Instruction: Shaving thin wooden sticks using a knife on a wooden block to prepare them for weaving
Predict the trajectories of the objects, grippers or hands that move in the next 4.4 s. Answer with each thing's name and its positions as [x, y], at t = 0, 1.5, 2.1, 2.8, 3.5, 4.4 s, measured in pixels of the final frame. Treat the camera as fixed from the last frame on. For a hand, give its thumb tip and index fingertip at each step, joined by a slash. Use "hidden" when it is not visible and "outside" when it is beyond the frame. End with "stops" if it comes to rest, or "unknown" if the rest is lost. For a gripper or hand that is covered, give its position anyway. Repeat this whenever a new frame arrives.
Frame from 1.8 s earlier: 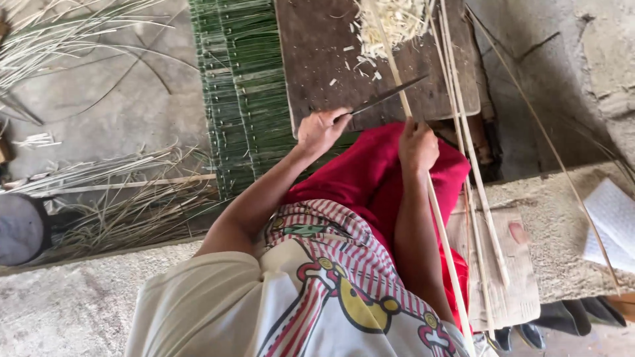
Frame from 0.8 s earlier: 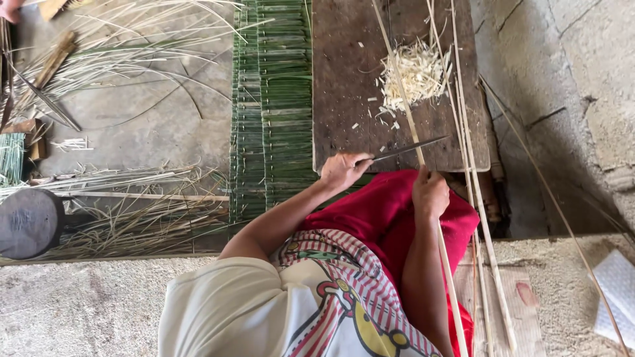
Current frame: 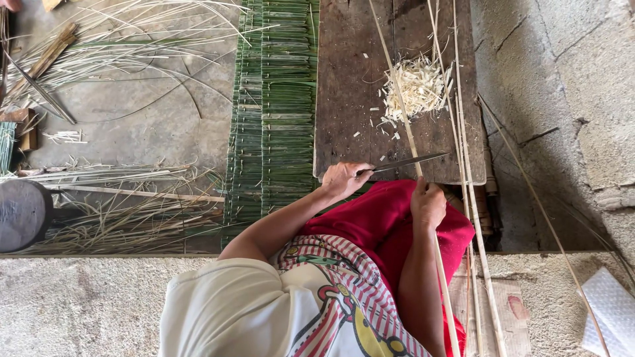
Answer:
long-bladed knife: [387, 167] [381, 161] [369, 161] [377, 164] stops
thin wooden stick: [419, 172] [409, 170] [396, 154] [404, 153] stops
left hand: [370, 172]/[372, 170] [359, 167]/[360, 170] [352, 169]/[354, 169] [361, 171]/[362, 171] [361, 176]/[355, 179] [361, 174]/[356, 178]
right hand: [420, 178]/[421, 187] [411, 185]/[402, 190] [400, 183]/[393, 188] [406, 185]/[398, 191] stops

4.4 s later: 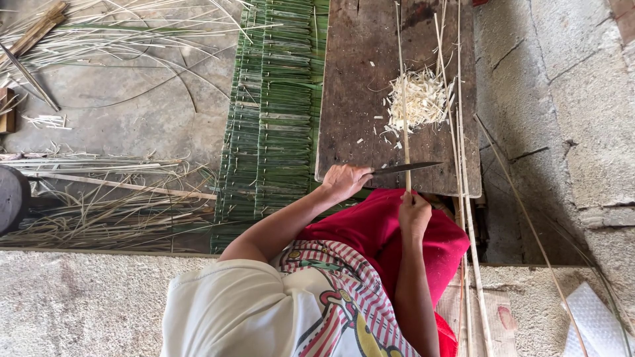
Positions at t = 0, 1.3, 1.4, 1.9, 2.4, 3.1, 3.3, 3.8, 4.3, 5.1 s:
left hand: [369, 178]/[363, 181] [366, 176]/[374, 175] [368, 176]/[375, 174] [369, 177]/[376, 176] [367, 172]/[376, 169] [365, 174]/[380, 169] stops

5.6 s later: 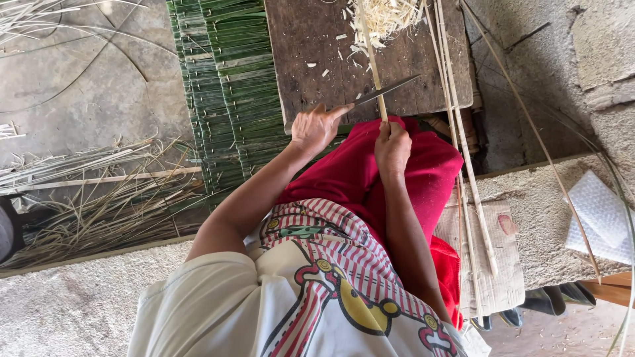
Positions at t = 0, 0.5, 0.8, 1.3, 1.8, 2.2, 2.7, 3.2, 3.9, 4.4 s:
long-bladed knife: [356, 102] [359, 90] [354, 82] [348, 102] [354, 99] [359, 107] [351, 114] [348, 105] [348, 90] [342, 76]
left hand: [339, 113]/[352, 106] [343, 96]/[363, 88] [337, 87]/[351, 85] [332, 110]/[346, 105] [342, 103]/[355, 100] [344, 119]/[354, 111] [339, 123]/[344, 119] [334, 115]/[337, 113] [336, 98]/[338, 101] [333, 89]/[335, 87]

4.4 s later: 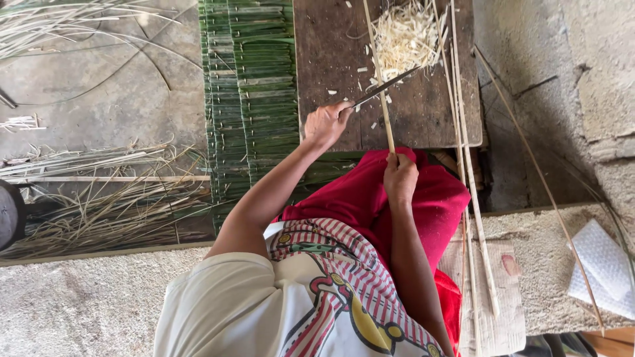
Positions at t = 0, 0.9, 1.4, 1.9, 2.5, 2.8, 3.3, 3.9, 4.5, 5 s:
long-bladed knife: [360, 101] [324, 108] [364, 100] [355, 96] [364, 113] [365, 114] [363, 128] [361, 123] [360, 117] [365, 98]
thin wooden stick: [387, 119] [390, 114] [390, 113] [396, 102] [394, 101] [400, 98] [396, 103] [398, 114] [400, 109] [386, 107]
left hand: [351, 112]/[352, 111] [307, 120]/[310, 110] [347, 119]/[349, 101] [338, 117]/[342, 99] [352, 129]/[357, 115] [351, 133]/[361, 118] [350, 138]/[360, 131] [348, 132]/[355, 126] [352, 126]/[354, 125] [355, 111]/[353, 113]
right hand: [391, 155]/[388, 159] [395, 153]/[391, 155] [391, 168]/[397, 160] [409, 179]/[402, 182] [410, 159]/[401, 162] [407, 148]/[398, 152] [400, 148]/[392, 153] [401, 149]/[395, 156] [404, 147]/[399, 153] [395, 150]/[389, 158]

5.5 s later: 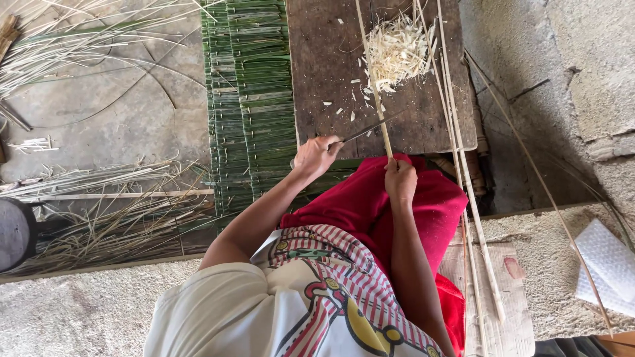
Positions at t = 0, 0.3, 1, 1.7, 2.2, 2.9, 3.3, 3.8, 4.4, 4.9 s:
long-bladed knife: [350, 138] [349, 139] [348, 136] [354, 131] [360, 113] [352, 128] [361, 123] [355, 119] [361, 130] [362, 132]
left hand: [340, 146]/[342, 146] [340, 147]/[342, 147] [339, 142]/[341, 141] [346, 139]/[347, 139] [352, 120]/[349, 124] [343, 138]/[344, 139] [351, 132]/[351, 131] [350, 130]/[350, 130] [353, 138]/[356, 132] [356, 138]/[357, 132]

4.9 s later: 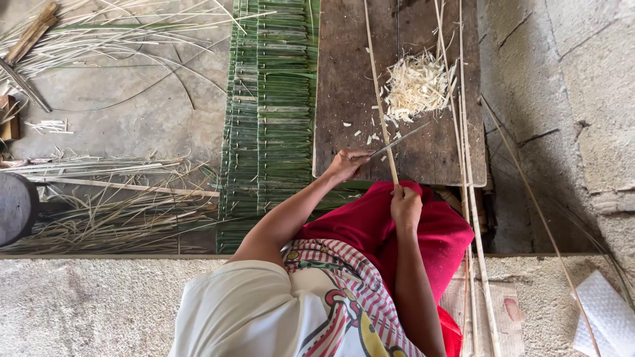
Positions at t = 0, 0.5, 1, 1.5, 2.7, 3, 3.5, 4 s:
long-bladed knife: [377, 153] [377, 153] [377, 153] [377, 153] [360, 153] stops
left hand: [370, 158]/[372, 152] [369, 158]/[371, 152] [369, 159]/[370, 153] [370, 158]/[370, 152] [351, 156]/[355, 154] [349, 160]/[353, 157] stops

